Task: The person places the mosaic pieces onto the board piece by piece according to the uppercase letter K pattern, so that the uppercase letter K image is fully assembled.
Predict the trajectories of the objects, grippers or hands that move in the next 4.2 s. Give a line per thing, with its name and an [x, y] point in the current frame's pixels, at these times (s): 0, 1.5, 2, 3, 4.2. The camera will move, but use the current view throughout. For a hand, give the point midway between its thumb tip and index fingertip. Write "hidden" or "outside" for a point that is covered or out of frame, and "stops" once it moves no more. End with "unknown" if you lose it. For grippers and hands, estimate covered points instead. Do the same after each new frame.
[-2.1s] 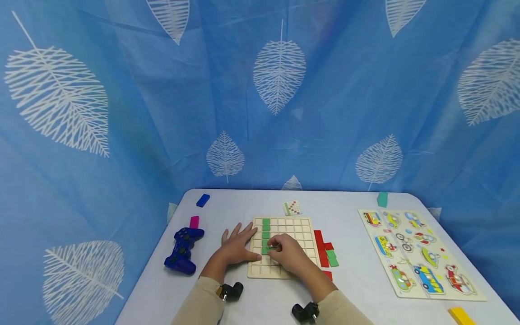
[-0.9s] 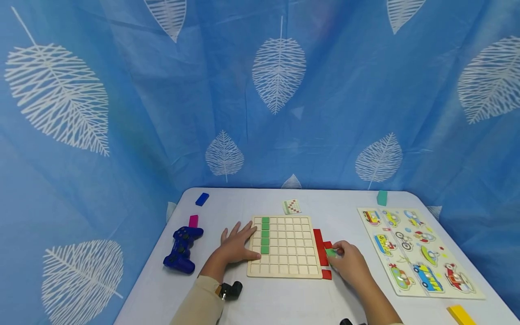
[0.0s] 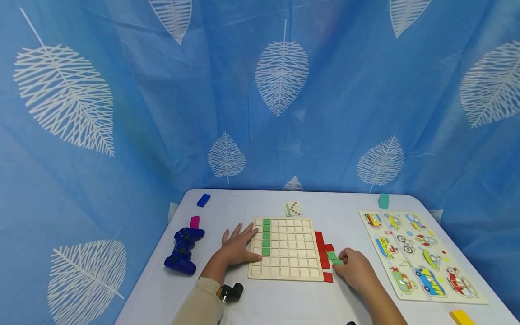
green square tile: [336, 262] [300, 258] [271, 259] [266, 260] [266, 261]
right hand: [338, 265] [301, 261] [272, 263] [267, 264] [267, 265]

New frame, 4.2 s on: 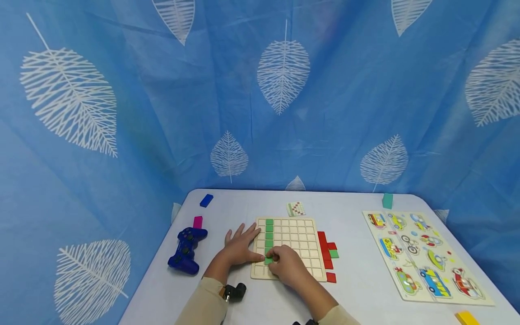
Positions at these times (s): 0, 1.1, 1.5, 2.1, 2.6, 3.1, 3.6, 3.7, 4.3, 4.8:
green square tile: [334, 254] [334, 253] [334, 253] [336, 251] [337, 252] [337, 251] [316, 245] [309, 246] [280, 256] [267, 265]
right hand: [270, 265] [337, 256] [337, 255] [341, 256] [340, 257] [340, 257] [318, 249] [311, 249] [281, 259] [270, 269]

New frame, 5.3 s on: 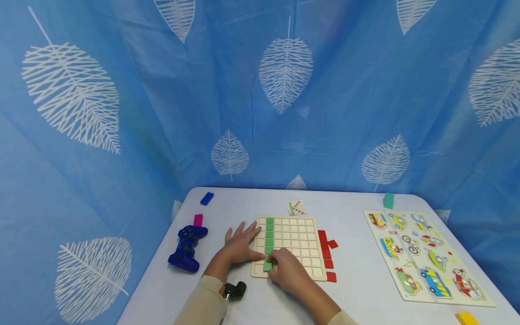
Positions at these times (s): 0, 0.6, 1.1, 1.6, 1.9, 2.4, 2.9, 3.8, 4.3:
right hand: [270, 271] [270, 273] [271, 273] [286, 256] [314, 245] [337, 248] stops

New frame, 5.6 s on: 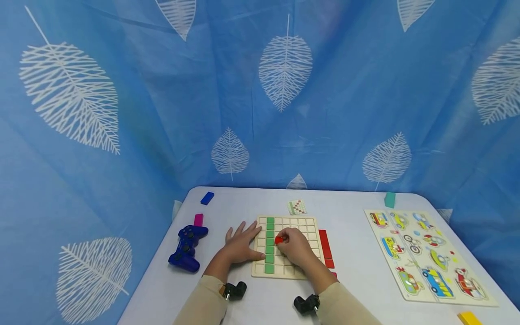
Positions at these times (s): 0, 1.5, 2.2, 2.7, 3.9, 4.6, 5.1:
red square tile: [330, 264] [330, 264] [330, 264] [332, 260] [338, 255] [328, 245] [299, 235]
right hand: [281, 243] [288, 241] [332, 252] [335, 255] [337, 261] [327, 250] [298, 238]

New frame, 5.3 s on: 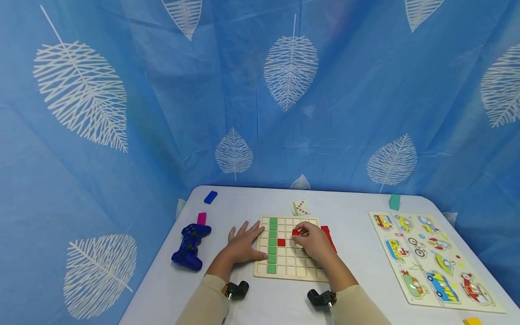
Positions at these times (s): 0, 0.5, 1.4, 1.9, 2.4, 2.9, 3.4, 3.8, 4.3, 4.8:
right hand: [295, 235] [290, 234] [288, 234] [287, 234] [298, 230] [327, 236] [330, 247] [331, 249] [338, 249] [336, 248]

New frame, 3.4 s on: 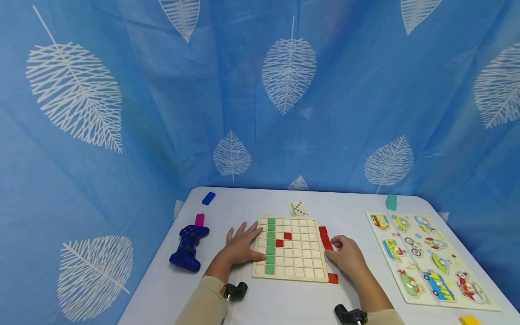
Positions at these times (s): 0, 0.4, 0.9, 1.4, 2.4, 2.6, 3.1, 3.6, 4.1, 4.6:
red square tile: [329, 248] [332, 247] [335, 246] [335, 247] [306, 225] [302, 223] [298, 225] [297, 228] stops
right hand: [331, 249] [332, 251] [338, 252] [336, 250] [307, 227] [303, 225] [299, 226] [299, 230] [299, 230] [317, 226]

